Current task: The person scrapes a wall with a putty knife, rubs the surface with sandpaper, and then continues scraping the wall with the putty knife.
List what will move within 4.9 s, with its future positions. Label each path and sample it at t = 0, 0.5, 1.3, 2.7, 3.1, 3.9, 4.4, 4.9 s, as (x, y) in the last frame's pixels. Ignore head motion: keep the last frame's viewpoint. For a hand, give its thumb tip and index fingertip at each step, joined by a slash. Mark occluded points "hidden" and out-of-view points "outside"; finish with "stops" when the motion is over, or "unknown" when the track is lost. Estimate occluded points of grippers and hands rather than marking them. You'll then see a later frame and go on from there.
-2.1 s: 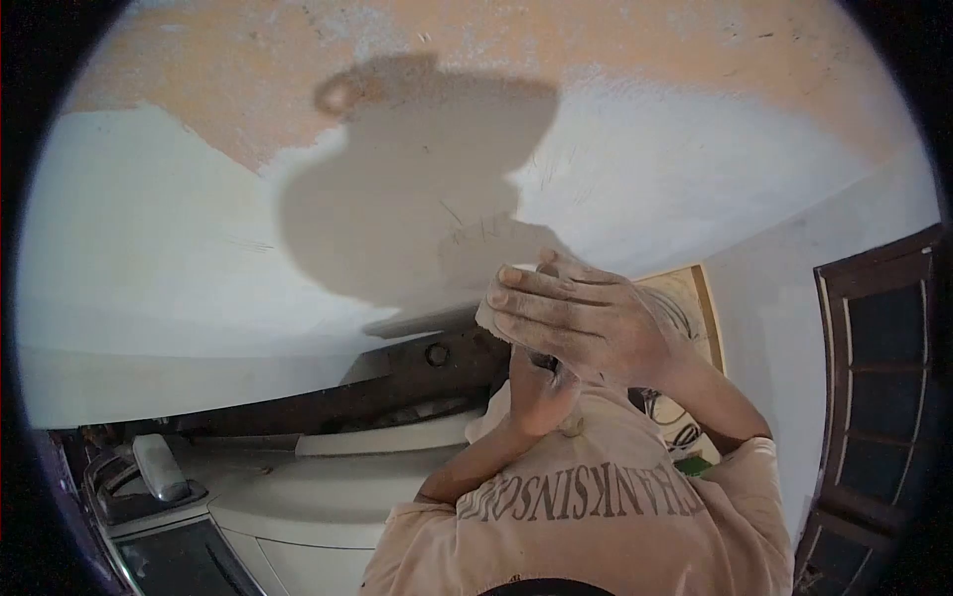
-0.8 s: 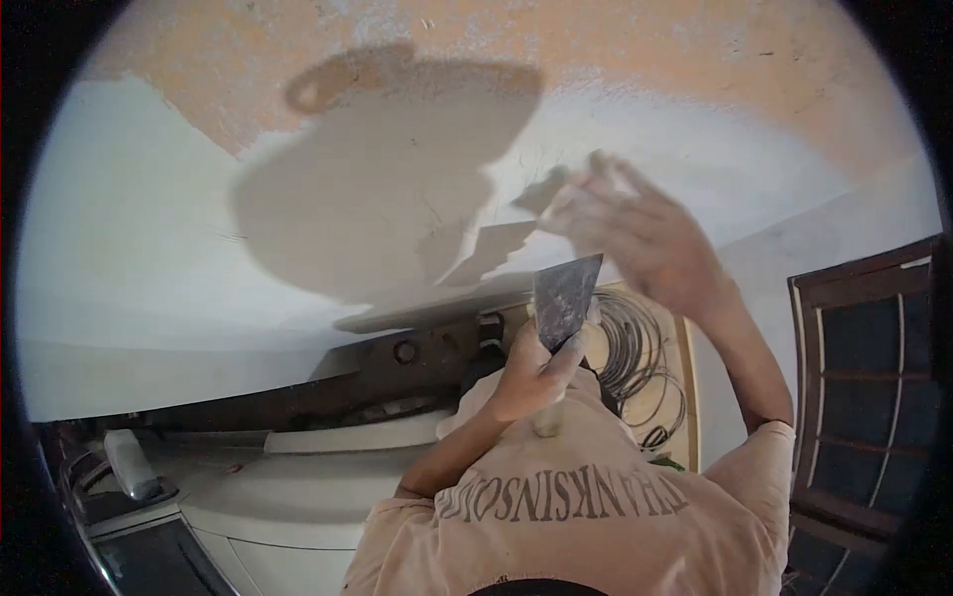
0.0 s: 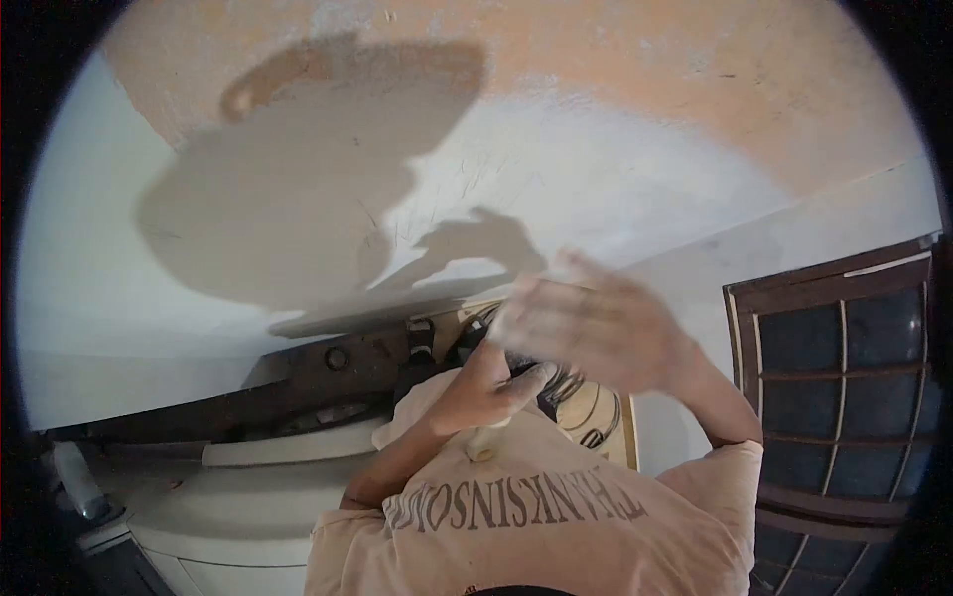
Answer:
metal putty knife with cream handle: (515, 367) (523, 360) (510, 375) (493, 349) (487, 391) (484, 376) (469, 371) (467, 359)
pale sandpaper with yellow backing: (503, 316) (519, 311) (497, 331) (504, 243) (442, 342) (438, 323) (439, 319) (468, 307)
left hand: (544, 372)/(557, 344) (550, 380)/(565, 355) (541, 374)/(551, 352) (508, 375)/(518, 352) (539, 413)/(521, 338) (535, 405)/(510, 355) (525, 424)/(504, 356) (529, 412)/(505, 350)
right hand: (561, 333)/(517, 324) (572, 323)/(529, 309) (557, 331)/(511, 319) (526, 292)/(481, 280) (511, 332)/(465, 315) (509, 317)/(467, 305) (507, 310)/(455, 303) (533, 317)/(492, 292)

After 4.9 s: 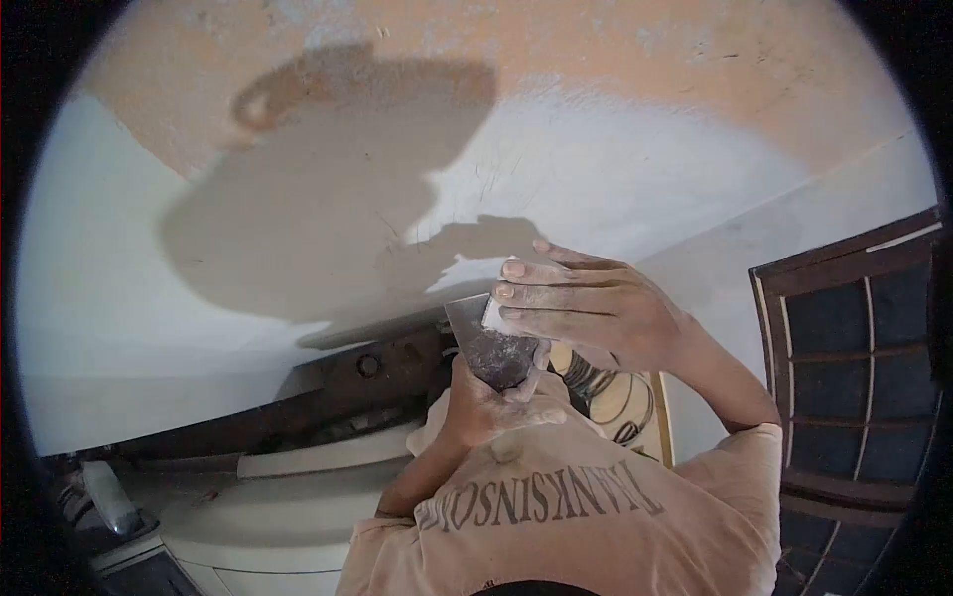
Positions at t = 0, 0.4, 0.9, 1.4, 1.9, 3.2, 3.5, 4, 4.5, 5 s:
metal putty knife with cream handle: (499, 358) (503, 349) (515, 343) (515, 329) (525, 332) (347, 455) (320, 488) (318, 443) (320, 450) (277, 422)
pale sandpaper with yellow backing: (497, 305) (580, 226) (585, 235) (556, 291) (572, 272) (314, 419) (224, 441) (270, 562) hidden hidden
left hand: (562, 406)/(536, 346) (555, 390)/(529, 346) (561, 374)/(542, 333) (551, 372)/(545, 330) (574, 368)/(556, 327) (391, 454)/(374, 443) (358, 486)/(342, 477) (341, 435)/(339, 441) (331, 437)/(337, 442) (239, 448)/(267, 391)
right hand: (562, 311)/(520, 290) (576, 295)/(536, 280) (596, 281)/(564, 263) (597, 293)/(561, 290) (613, 276)/(586, 250) (326, 460)/(276, 462) (267, 468)/(232, 478) (295, 575)/(294, 575) outside (361, 448)/(329, 396)

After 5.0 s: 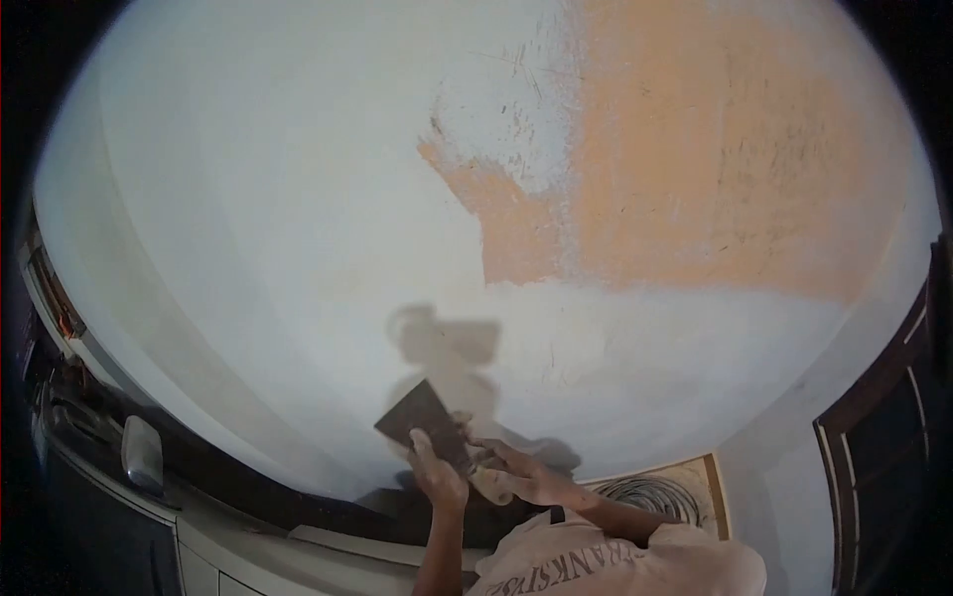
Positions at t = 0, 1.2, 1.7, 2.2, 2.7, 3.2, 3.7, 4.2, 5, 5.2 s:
metal putty knife with cream handle: (441, 438) (542, 236) (547, 236) (553, 235) (558, 221) (555, 214) (549, 219) (555, 220) (536, 228) (531, 206)
left hand: (417, 434)/(446, 416) (532, 254)/(527, 214) (544, 273)/(523, 210) (543, 267)/(523, 217) (551, 244)/(530, 203) (545, 249)/(526, 189) (543, 256)/(521, 194) (546, 254)/(522, 199) (526, 254)/(504, 196) (523, 239)/(500, 179)
right hand: (488, 475)/(475, 442) (574, 306)/(565, 253) (579, 305)/(581, 254) (586, 295)/(579, 258) (585, 287)/(586, 246) (574, 285)/(589, 242) (573, 287)/(585, 241) (573, 292)/(592, 243) (555, 290)/(568, 243) (558, 275)/(568, 228)

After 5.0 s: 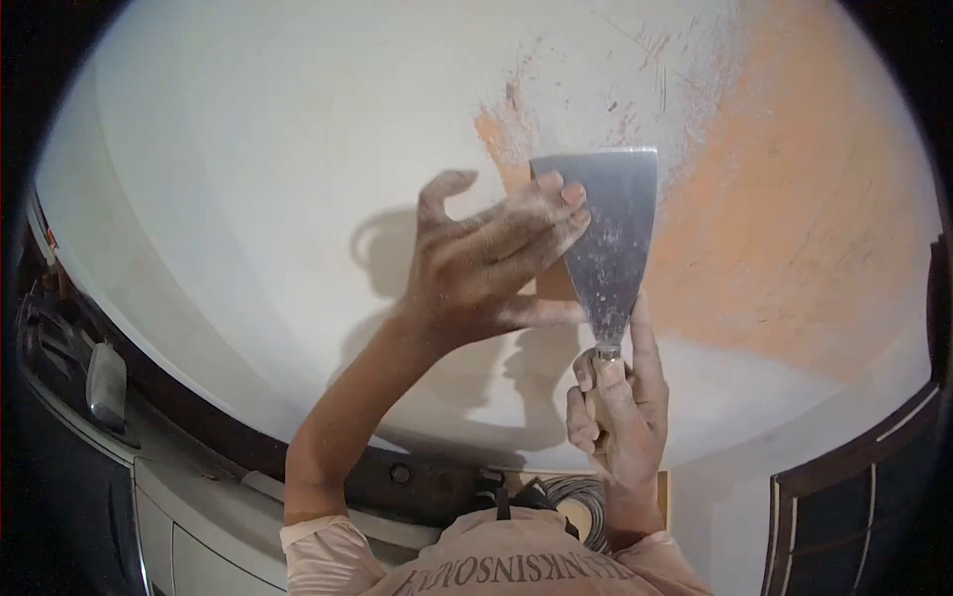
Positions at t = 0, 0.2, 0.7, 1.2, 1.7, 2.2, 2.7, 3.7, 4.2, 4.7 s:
metal putty knife with cream handle: (605, 268) (609, 240) (483, 316) (310, 557) outside outside (360, 486) (493, 498) (467, 508) (461, 484)
reddish-brown sandpaper square: hidden hidden hidden outside outside outside (386, 488) hidden hidden (495, 414)
left hand: (584, 300)/(578, 215) (588, 284)/(582, 194) (459, 375)/(420, 291) (306, 550)/(305, 533) outside outside (403, 485)/(386, 471) (505, 479)/(506, 441) (484, 475)/(486, 452) (475, 479)/(483, 470)
right hand: (606, 356)/(630, 289) (616, 341)/(637, 273) (491, 406)/(499, 356) (392, 554)/(357, 535) (451, 505)/(428, 489) (453, 506)/(435, 489) (419, 490)/(398, 457) (524, 441)/(518, 412) (493, 469)/(469, 445) (489, 457)/(476, 426)

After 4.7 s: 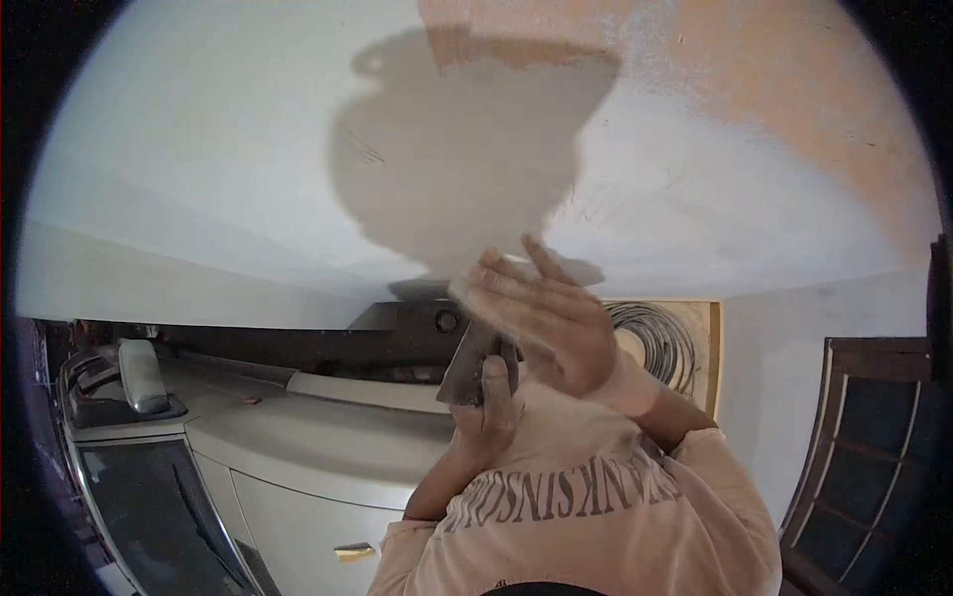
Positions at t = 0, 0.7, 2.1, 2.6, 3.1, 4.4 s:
metal putty knife with cream handle: (476, 370) (476, 379) (504, 348) (507, 356) (508, 341) (486, 358)
reddish-brown sandpaper square: (465, 289) hidden (531, 339) (588, 237) (565, 295) (520, 342)
left hand: (493, 362)/(505, 343) (502, 363)/(509, 348) (531, 352)/(533, 375) (527, 358)/(534, 360) (528, 350)/(532, 362) (510, 357)/(515, 381)
right hand: (502, 336)/(467, 295) (528, 359)/(495, 332) (579, 380)/(545, 369) (615, 265)/(589, 241) (580, 302)/(565, 279) (557, 349)/(541, 341)

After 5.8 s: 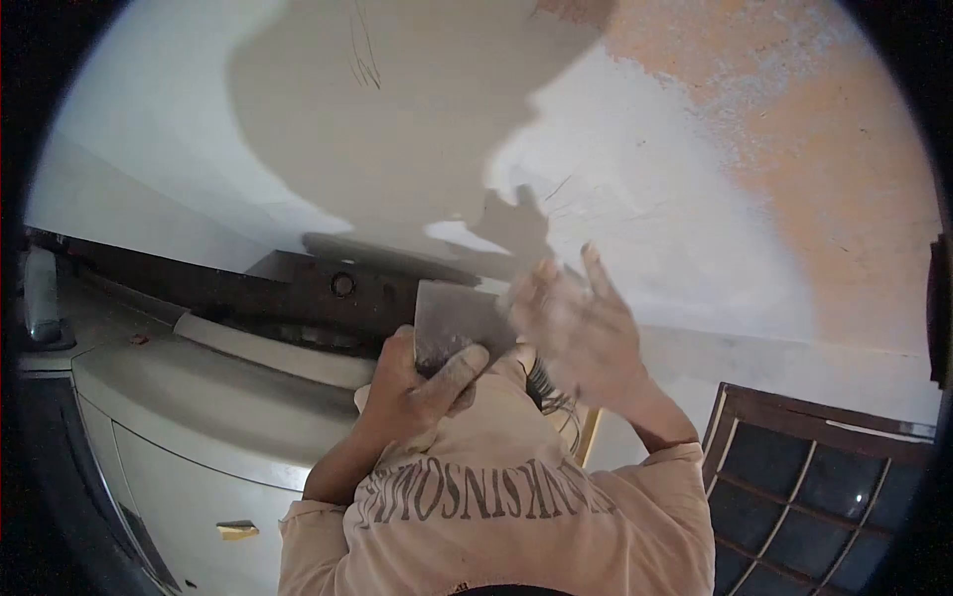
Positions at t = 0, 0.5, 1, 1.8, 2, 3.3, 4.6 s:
metal putty knife with cream handle: (450, 337) (454, 350) (446, 344) (457, 349) (456, 348) (433, 375) (442, 356)
reddish-brown sandpaper square: (514, 302) (517, 301) (508, 301) (626, 293) (620, 295) (487, 307) (503, 272)
left hand: (481, 347)/(472, 374) (482, 360)/(477, 379) (479, 364)/(469, 381) (478, 361)/(469, 385) (474, 363)/(470, 383) (460, 366)/(460, 331) (461, 364)/(469, 330)
right hand: (521, 319)/(505, 302) (527, 343)/(515, 305) (519, 358)/(489, 323) (629, 318)/(631, 285) (643, 329)/(637, 296) (482, 372)/(471, 333) (482, 367)/(461, 281)

